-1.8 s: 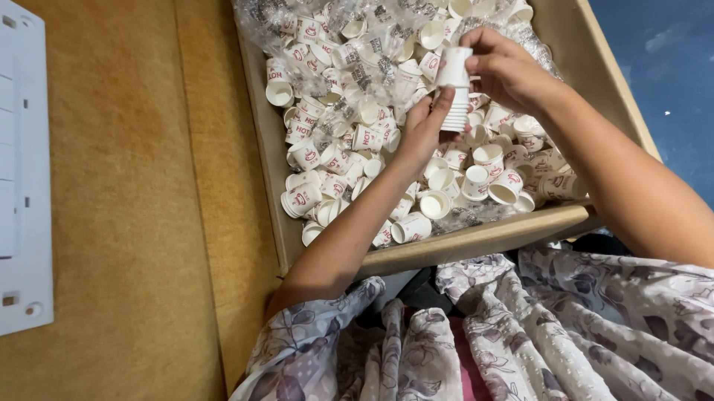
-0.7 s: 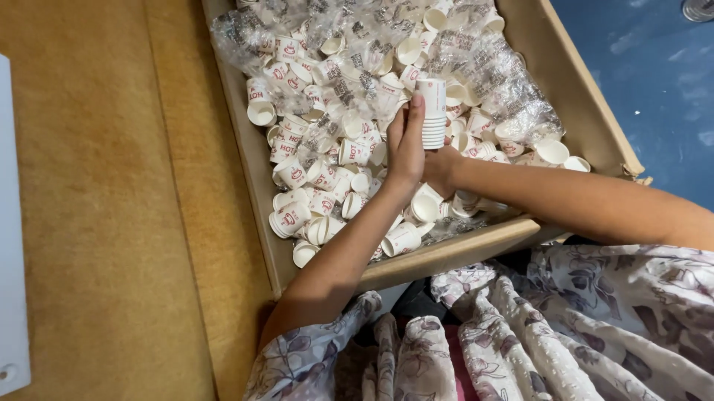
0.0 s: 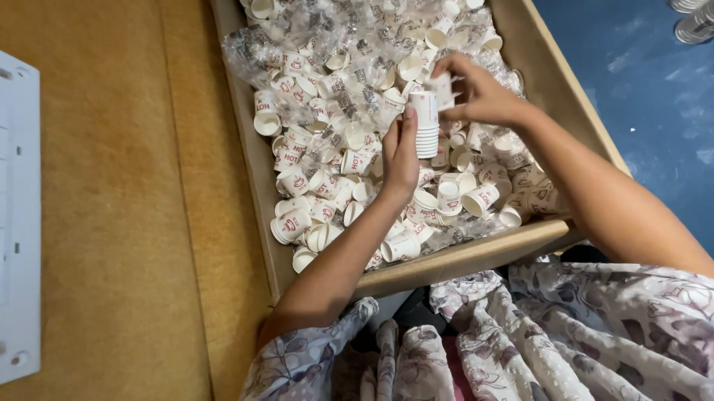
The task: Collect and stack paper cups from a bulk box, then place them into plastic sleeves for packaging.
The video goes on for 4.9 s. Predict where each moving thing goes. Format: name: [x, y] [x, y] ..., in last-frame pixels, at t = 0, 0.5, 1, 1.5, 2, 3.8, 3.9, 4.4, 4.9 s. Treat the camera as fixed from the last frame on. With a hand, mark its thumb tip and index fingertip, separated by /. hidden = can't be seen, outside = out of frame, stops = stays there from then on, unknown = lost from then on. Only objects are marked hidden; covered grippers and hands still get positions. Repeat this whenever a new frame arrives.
tall stack of white paper cups: [425, 125] [432, 122] [424, 122] [426, 126] [410, 105] [435, 120] [436, 122] [409, 95] [430, 102]
short stack of paper cups: [443, 91] [452, 47] [447, 53] [428, 102] hidden hidden hidden hidden hidden
left hand: [408, 112]/[430, 117] [418, 113]/[433, 117] [407, 110]/[409, 102] [416, 107]/[421, 95] [401, 98]/[408, 88] [433, 110]/[426, 91] [436, 112]/[428, 98] [400, 91]/[387, 61] [418, 102]/[408, 72]
right hand: [442, 121]/[433, 82] [452, 60]/[461, 26] [462, 50]/[459, 23] [450, 84]/[432, 79] [446, 153]/[437, 144] unknown

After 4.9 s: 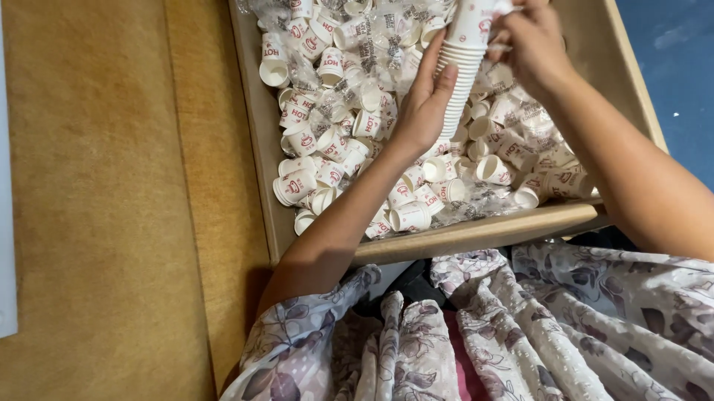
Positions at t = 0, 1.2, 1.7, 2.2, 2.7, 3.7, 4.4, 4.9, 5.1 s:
tall stack of white paper cups: [463, 67] [473, 70] [461, 50] [505, 81] [481, 60] outside outside stops
clear printed plastic sleeve: hidden hidden hidden hidden hidden [451, 44] outside outside outside
left hand: [451, 65]/[442, 30] [463, 77]/[455, 44] [458, 62]/[451, 30] [491, 102]/[487, 71] [474, 79]/[459, 54] [434, 59]/[448, 30] outside outside outside
right hand: [495, 26]/[493, 18] [540, 5]/[541, 6] [461, 107]/[453, 90] outside [547, 40]/outside [694, 152]/outside outside outside outside

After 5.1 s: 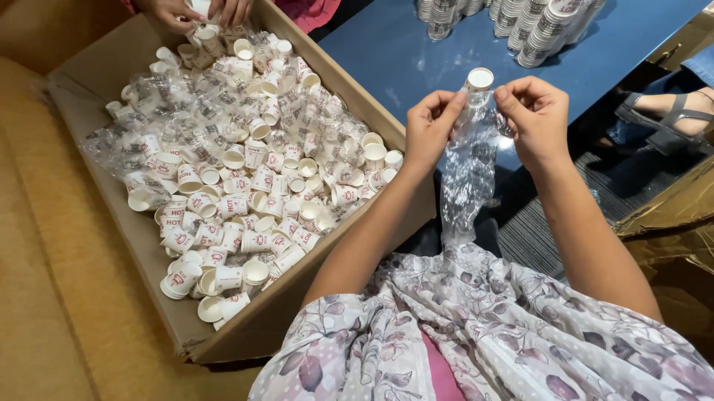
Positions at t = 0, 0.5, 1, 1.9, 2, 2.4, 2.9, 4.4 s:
tall stack of white paper cups: [476, 98] [476, 98] [476, 98] [476, 98] [472, 103] [465, 115] [443, 177] [485, 132]
clear printed plastic sleeve: [469, 167] [514, 124] [488, 125] [486, 86] [478, 98] [464, 120] [440, 174] [480, 140]
left hand: [461, 97]/[465, 104] [481, 82]/[489, 84] [471, 78]/[470, 86] [448, 110]/[447, 122] [445, 119]/[443, 131] [441, 118]/[443, 127] [480, 108]/[475, 111] [484, 145]/[480, 122]
right hand: [501, 90]/[502, 95] [506, 74]/[505, 81] [505, 69]/[503, 81] [479, 104]/[480, 110] [476, 114]/[481, 112] [472, 111]/[468, 118] [532, 100]/[510, 129] [483, 142]/[487, 136]

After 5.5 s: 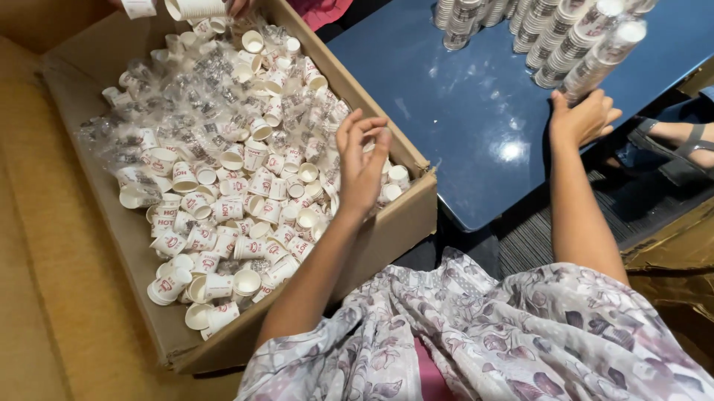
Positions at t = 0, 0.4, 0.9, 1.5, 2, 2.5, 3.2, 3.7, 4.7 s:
tall stack of white paper cups: [599, 65] [574, 72] hidden hidden hidden hidden hidden hidden hidden
clear printed plastic sleeve: [599, 65] [574, 72] hidden hidden hidden hidden hidden hidden hidden
stack of white paper cups: hidden hidden hidden hidden [281, 190] [173, 175] [140, 193] [225, 178] [234, 178]
left hand: [388, 134]/[385, 123] [264, 183]/[255, 176] [288, 198]/[287, 197] [328, 267]/[351, 242] [287, 188]/[284, 181] [151, 179]/[170, 158] [93, 205]/[122, 180] [198, 168]/[219, 170] [213, 169]/[226, 172]
right hand: [549, 96]/[585, 94] [539, 106]/[583, 83] [332, 190]/[314, 190] [331, 200]/[319, 201] [328, 211]/[320, 201] [217, 186]/[219, 171] [251, 262]/[237, 241] [321, 196]/[323, 181] [313, 198]/[303, 192]

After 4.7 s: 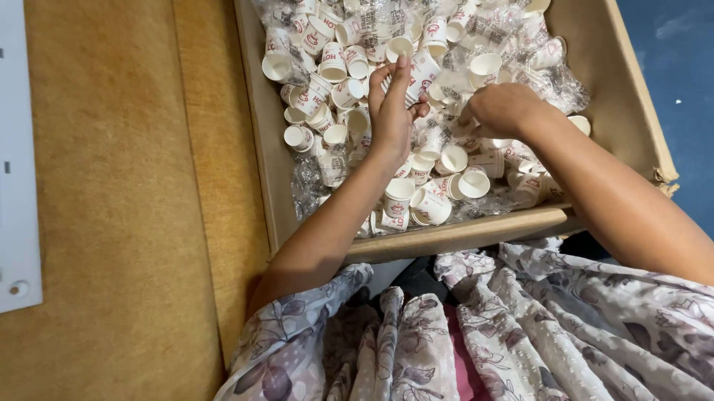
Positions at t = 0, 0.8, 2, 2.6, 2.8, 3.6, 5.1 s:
stack of white paper cups: [413, 80] [425, 82] [427, 73] [438, 80] [438, 82] [444, 89] [427, 94]
few nested paper cups: hidden hidden hidden [486, 31] [486, 27] [447, 69] hidden
left hand: [400, 59]/[400, 68] [408, 61]/[410, 71] [414, 63]/[423, 63] [427, 72]/[434, 69] [427, 73]/[434, 70] [437, 76]/[450, 81] [428, 81]/[436, 87]
right hand: [473, 137]/[461, 124] [444, 148]/[434, 107] [424, 157]/[422, 126] [472, 63]/[483, 23] [480, 51]/[478, 10] [450, 121]/[453, 101] [475, 60]/[492, 63]

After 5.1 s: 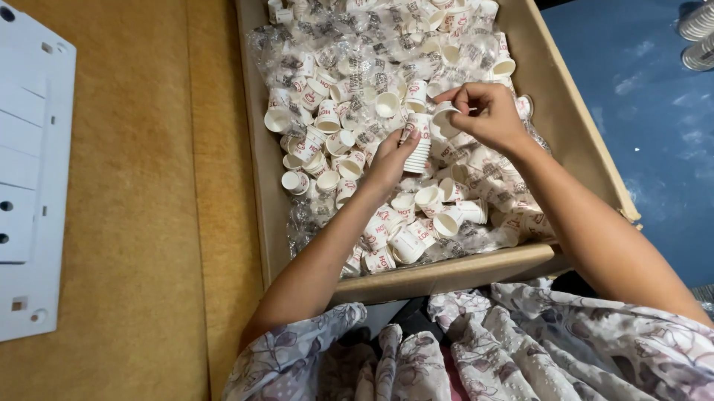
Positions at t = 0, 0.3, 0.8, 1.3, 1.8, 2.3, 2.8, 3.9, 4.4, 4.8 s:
stack of white paper cups: [416, 143] [429, 149] [422, 136] [418, 134] [422, 140] [424, 162] [342, 121] [400, 136] [414, 153] [421, 169]
white paper cup: [446, 118] [453, 102] [425, 119] hidden hidden hidden hidden hidden hidden hidden
white paper cup: hidden hidden hidden [429, 202] [456, 98] [429, 143] hidden hidden hidden hidden
short stack of paper cups: hidden hidden hidden hidden hidden hidden hidden [455, 107] [481, 63] [458, 117]
left hand: [416, 132]/[424, 136] [428, 140]/[434, 137] [416, 128]/[429, 131] [408, 121]/[421, 129] [416, 126]/[427, 133] [422, 134]/[424, 154] [313, 111]/[342, 101] [385, 118]/[404, 117] [412, 131]/[425, 137] [422, 139]/[435, 148]
right hand: [455, 115]/[471, 117] [463, 101]/[475, 106] [468, 127]/[449, 114] [434, 214]/[432, 205] [451, 120]/[457, 87] [428, 136]/[417, 112] [363, 218]/[359, 204] [462, 134]/[462, 103] [472, 87]/[497, 52] [461, 101]/[456, 102]

